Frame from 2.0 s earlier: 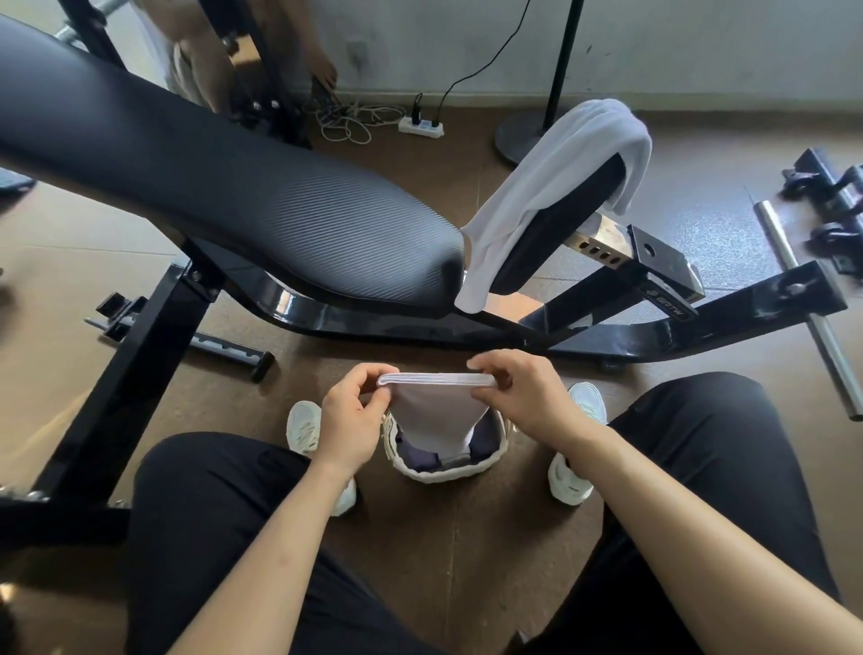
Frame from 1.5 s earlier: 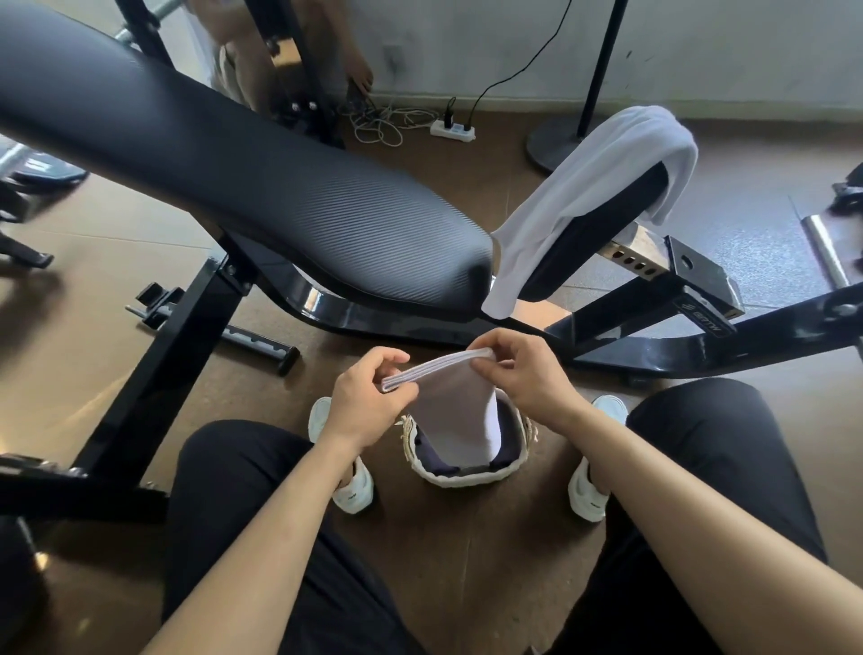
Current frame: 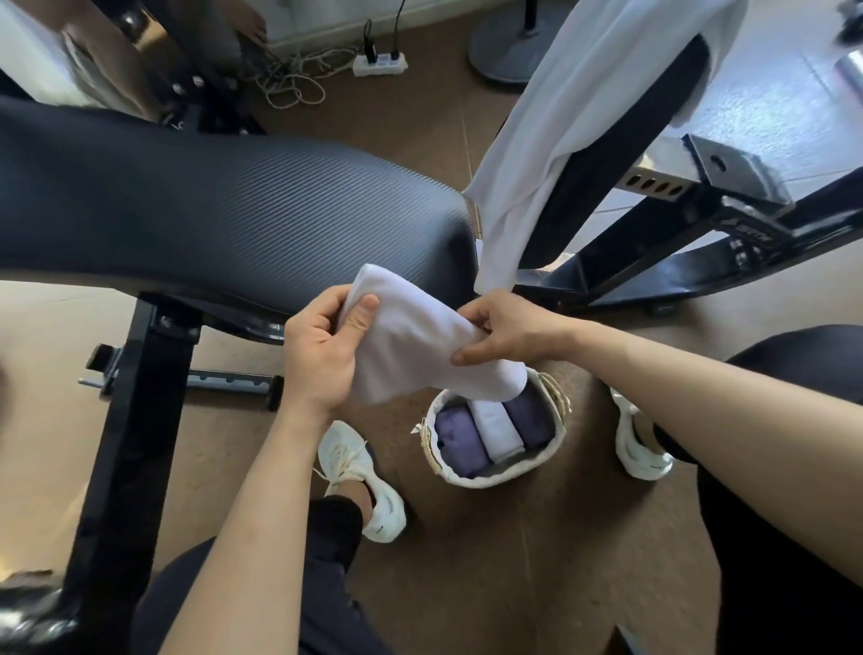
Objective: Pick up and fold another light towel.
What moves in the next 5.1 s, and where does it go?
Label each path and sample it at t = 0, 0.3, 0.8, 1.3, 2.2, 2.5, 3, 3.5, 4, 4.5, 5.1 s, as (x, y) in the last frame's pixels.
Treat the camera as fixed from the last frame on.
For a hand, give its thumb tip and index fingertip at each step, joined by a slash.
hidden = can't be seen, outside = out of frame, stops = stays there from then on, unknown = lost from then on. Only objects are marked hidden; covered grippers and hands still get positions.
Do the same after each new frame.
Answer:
light towel: (418, 342) (395, 348) (389, 348) (404, 331) (436, 321) (444, 320) (453, 321) (458, 319) (435, 341) (445, 314) (435, 313)
left hand: (369, 294)/(381, 301) (311, 287)/(321, 305) (268, 324)/(273, 363) (278, 313)/(286, 352) (418, 299)/(418, 298) (430, 303)/(431, 288) (413, 319)/(411, 277) (421, 299)/(407, 290) (414, 290)/(390, 302) (444, 328)/(407, 265) (442, 319)/(400, 251)
right hand: (455, 360)/(459, 349) (472, 359)/(483, 352) (483, 297)/(489, 313) (500, 277)/(497, 278) (440, 284)/(427, 283) (439, 279)/(421, 278) (462, 291)/(449, 275) (485, 277)/(471, 241) (476, 317)/(426, 282) (471, 300)/(446, 257) (449, 306)/(434, 262)

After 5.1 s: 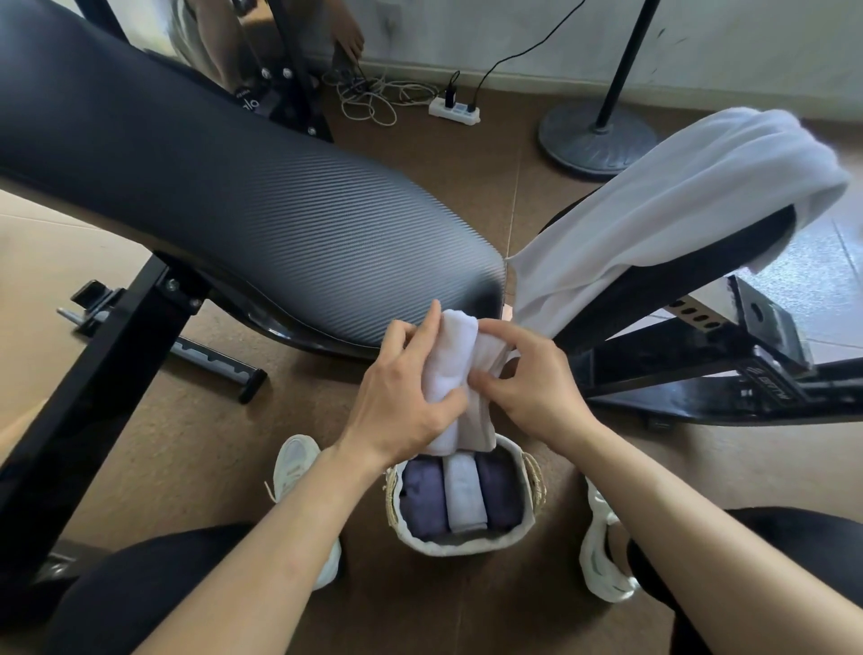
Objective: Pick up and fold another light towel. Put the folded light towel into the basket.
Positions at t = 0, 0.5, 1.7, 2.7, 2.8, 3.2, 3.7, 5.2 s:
light towel: (456, 375) (479, 370) (475, 366) (444, 382) (443, 386) (461, 442) (477, 491) (495, 496)
left hand: (464, 386)/(440, 303) (468, 375)/(478, 348) (466, 395)/(447, 385) (439, 383)/(406, 358) (443, 395)/(381, 354) (482, 457)/(453, 388) (489, 487)/(470, 443) (500, 517)/(502, 466)
right hand: (471, 373)/(469, 324) (485, 324)/(485, 323) (520, 343)/(509, 324) (463, 428)/(468, 378) (462, 432)/(475, 388) (487, 486)/(493, 452) (523, 497)/(521, 450) (525, 514)/(518, 445)

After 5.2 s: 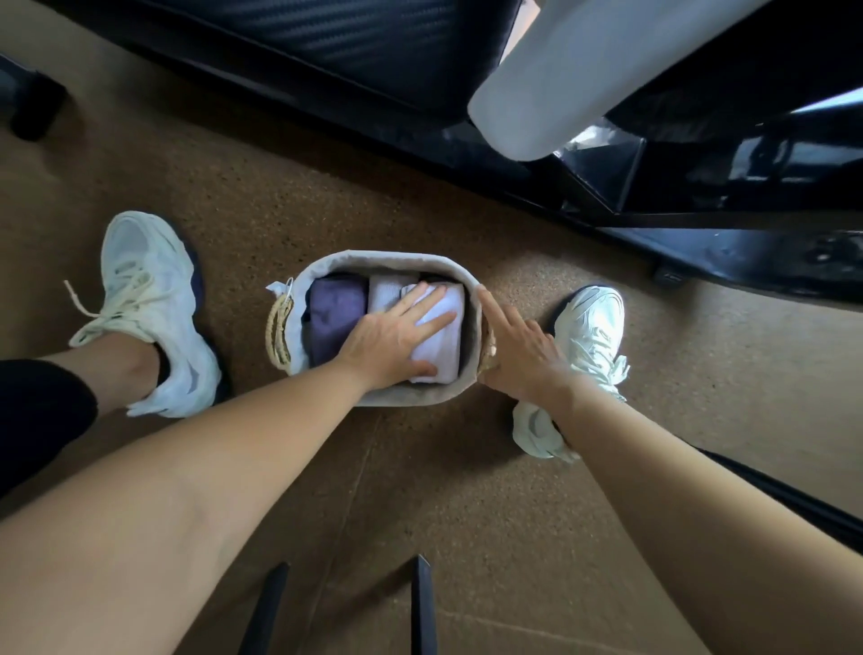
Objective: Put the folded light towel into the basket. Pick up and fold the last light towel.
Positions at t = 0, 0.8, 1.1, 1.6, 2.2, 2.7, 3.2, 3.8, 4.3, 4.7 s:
light towel: (593, 61) (593, 61) (593, 61) outside (433, 273) (352, 389) (385, 397) (431, 359) (437, 354) (355, 383)
left hand: (433, 369)/(452, 306) (487, 315)/(513, 257) outside unknown
right hand: (466, 378)/(480, 285) outside unknown

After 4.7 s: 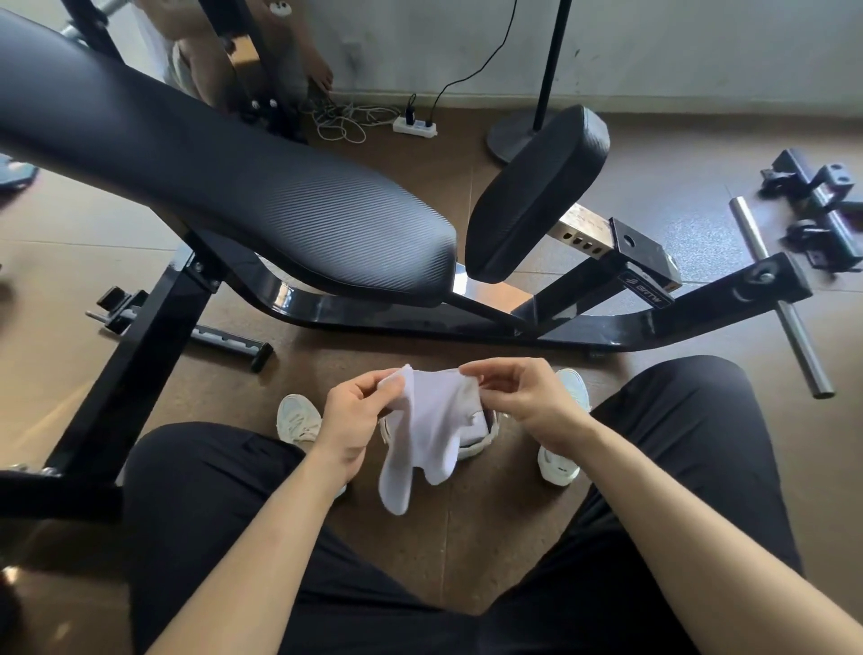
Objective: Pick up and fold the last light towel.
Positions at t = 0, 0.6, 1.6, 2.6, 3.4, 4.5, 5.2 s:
light towel: (429, 425) (452, 443) (418, 407) (427, 402) (443, 377) (449, 426) (451, 419)
left hand: (401, 378)/(407, 373) (431, 393)/(444, 376) (342, 358)/(349, 351) (333, 375)/(340, 371) (336, 366)/(342, 358) (438, 393)/(443, 384) (427, 416)/(421, 356)
right hand: (480, 399)/(462, 375) (447, 393)/(454, 391) (477, 409)/(481, 413) (519, 381)/(519, 384) (533, 343)/(533, 350) (447, 399)/(448, 385) (476, 401)/(463, 398)

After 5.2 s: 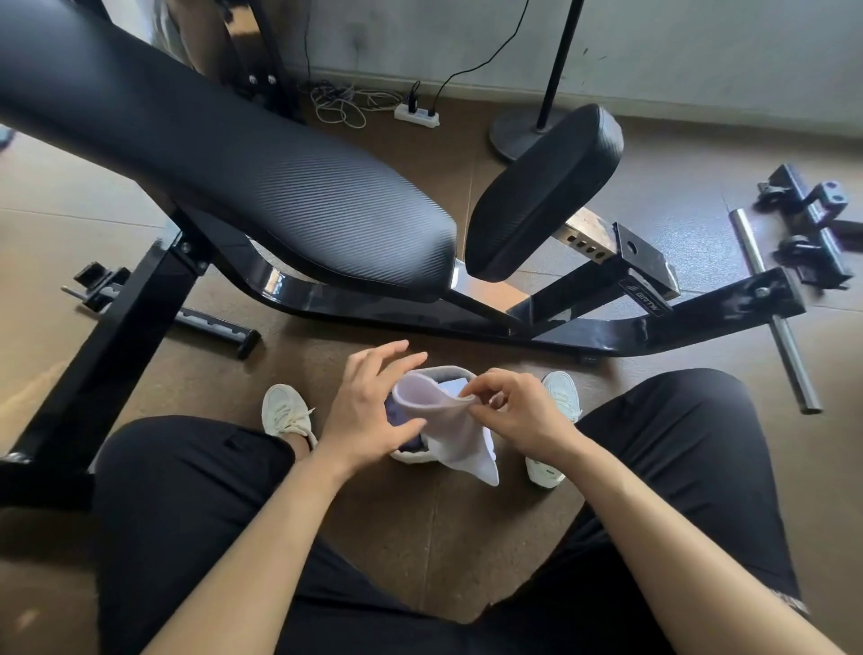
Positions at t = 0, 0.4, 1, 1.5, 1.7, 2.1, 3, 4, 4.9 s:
light towel: (448, 421) (452, 430) (432, 434) (434, 430) (455, 419) (494, 391) (468, 392) (448, 402) (437, 441)
left hand: (423, 419)/(419, 355) (414, 412)/(416, 402) (424, 398)/(420, 385) (439, 410)/(434, 390) (442, 420)/(441, 397) (443, 445)/(432, 444) (413, 382)/(414, 382) (429, 375)/(442, 374) (427, 377)/(427, 392)
right hand: (475, 405)/(461, 401) (492, 393)/(481, 387) (449, 417)/(444, 382) (443, 407)/(441, 402) (469, 385)/(467, 377) (536, 336)/(532, 331) (527, 359)/(525, 351) (441, 406)/(456, 365) (456, 431)/(429, 374)

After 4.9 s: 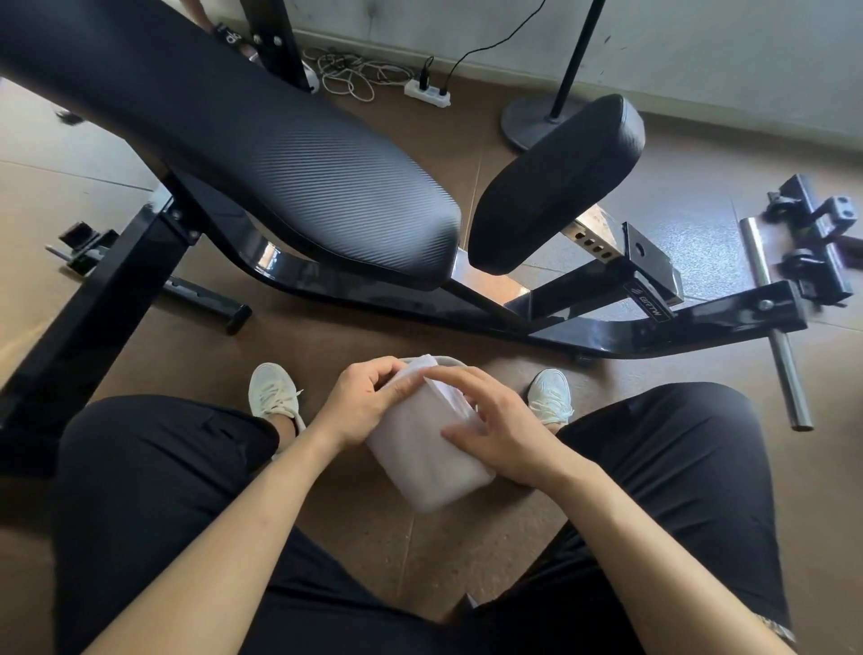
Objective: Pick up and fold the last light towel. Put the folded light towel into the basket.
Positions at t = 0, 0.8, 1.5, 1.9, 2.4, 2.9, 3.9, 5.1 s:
light towel: (427, 439) (440, 403) (438, 395) (431, 395) (448, 394) (443, 407) (409, 401) (402, 398)
left hand: (421, 372)/(421, 387) (423, 385)/(407, 347) (445, 435)/(426, 348) (442, 421)/(421, 344) (423, 400)/(431, 349) (447, 413)/(441, 362) (414, 407)/(403, 377) (413, 418)/(415, 380)
right hand: (448, 430)/(424, 370) (467, 418)/(470, 341) (468, 421)/(469, 340) (462, 431)/(431, 368) (430, 407)/(464, 339) (449, 407)/(461, 368) (435, 405)/(436, 381) (441, 415)/(439, 384)

